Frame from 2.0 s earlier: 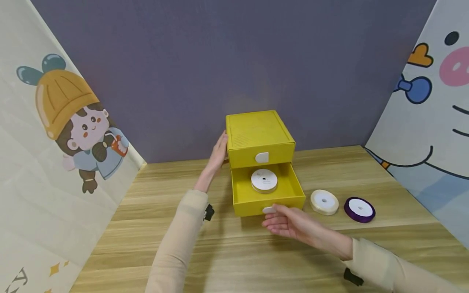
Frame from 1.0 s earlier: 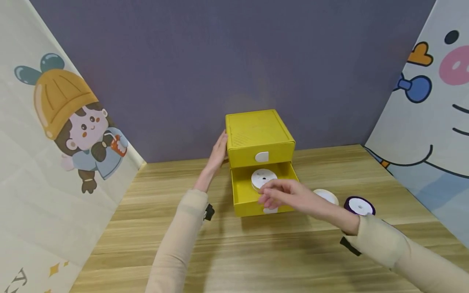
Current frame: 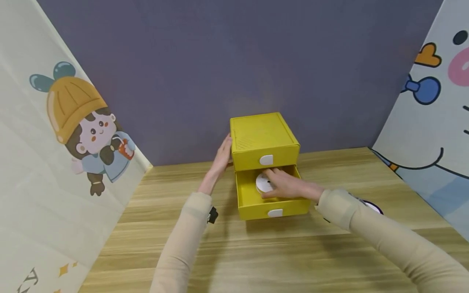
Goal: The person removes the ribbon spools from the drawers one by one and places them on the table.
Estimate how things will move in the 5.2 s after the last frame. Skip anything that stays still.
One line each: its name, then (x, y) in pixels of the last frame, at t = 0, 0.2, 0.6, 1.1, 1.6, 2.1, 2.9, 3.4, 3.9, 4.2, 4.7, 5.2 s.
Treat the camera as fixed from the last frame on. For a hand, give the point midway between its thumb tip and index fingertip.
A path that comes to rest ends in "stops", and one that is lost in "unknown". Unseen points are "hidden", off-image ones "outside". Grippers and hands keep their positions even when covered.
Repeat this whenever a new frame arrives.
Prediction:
white ribbon spool: (267, 183) (267, 183) (266, 186) (266, 189) (266, 186) (273, 178) (308, 190) (332, 204) (334, 229) (335, 235) (333, 239) (331, 241)
right hand: (264, 185) (264, 186) (265, 189) (265, 191) (265, 188) (271, 180) (307, 191) (330, 206) (333, 232) (332, 239) (331, 243) (329, 245)

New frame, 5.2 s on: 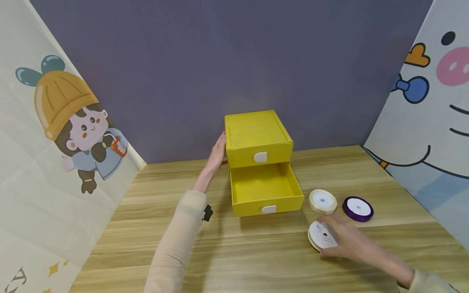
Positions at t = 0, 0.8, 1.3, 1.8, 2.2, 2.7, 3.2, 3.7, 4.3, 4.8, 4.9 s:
yellow drawer with white handle: (267, 202) (267, 202) (267, 202) (267, 202) (267, 202) (267, 202) (266, 201) (265, 195) (263, 186) (262, 181) (262, 180)
right hand: (321, 241) (322, 244) (322, 244) (302, 237) (278, 228) (272, 215) (271, 213) (268, 204) (266, 193) (264, 187) (264, 186)

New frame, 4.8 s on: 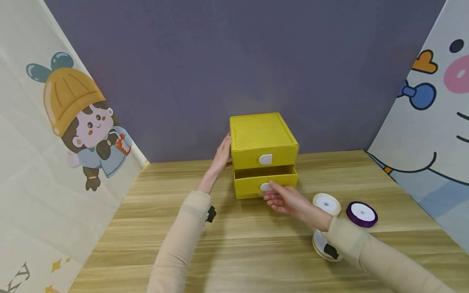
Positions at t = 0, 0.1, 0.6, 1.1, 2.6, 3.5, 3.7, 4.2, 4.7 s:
right hand: (269, 189) (268, 188) (267, 183) (267, 180) (268, 191) (266, 195) (266, 196) (266, 199) (268, 208)

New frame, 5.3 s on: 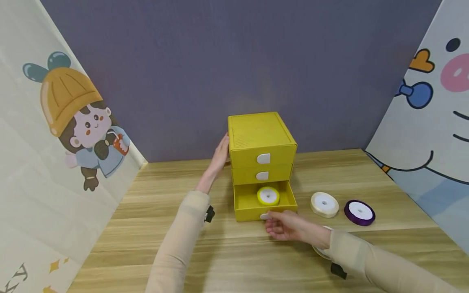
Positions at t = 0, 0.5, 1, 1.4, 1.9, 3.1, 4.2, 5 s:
yellow ribbon spool: (268, 196) (268, 196) (268, 196) (268, 196) (269, 202) (269, 201) (318, 197) (361, 225)
right hand: (268, 220) (269, 228) (276, 227) (274, 200) (268, 203) (270, 202) (317, 197) (361, 229)

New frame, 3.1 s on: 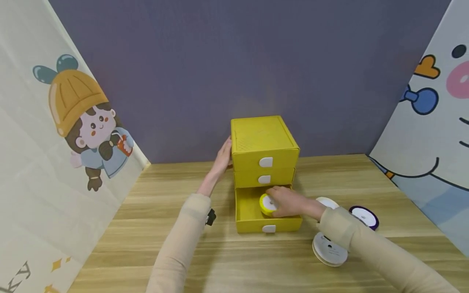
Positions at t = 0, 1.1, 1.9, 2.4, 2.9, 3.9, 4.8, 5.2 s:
yellow ribbon spool: (270, 204) (320, 201) (364, 232) (373, 246) (374, 253) stops
right hand: (272, 206) (320, 202) (364, 235) (373, 248) (373, 255) (371, 258) (327, 246) (285, 247)

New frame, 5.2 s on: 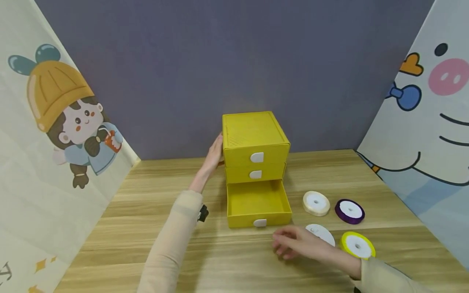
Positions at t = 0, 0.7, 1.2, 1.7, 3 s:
yellow drawer with white handle: (259, 215) (260, 216) (259, 213) (257, 202) (255, 190)
right hand: (275, 241) (261, 228) (260, 225) (258, 211) (256, 194)

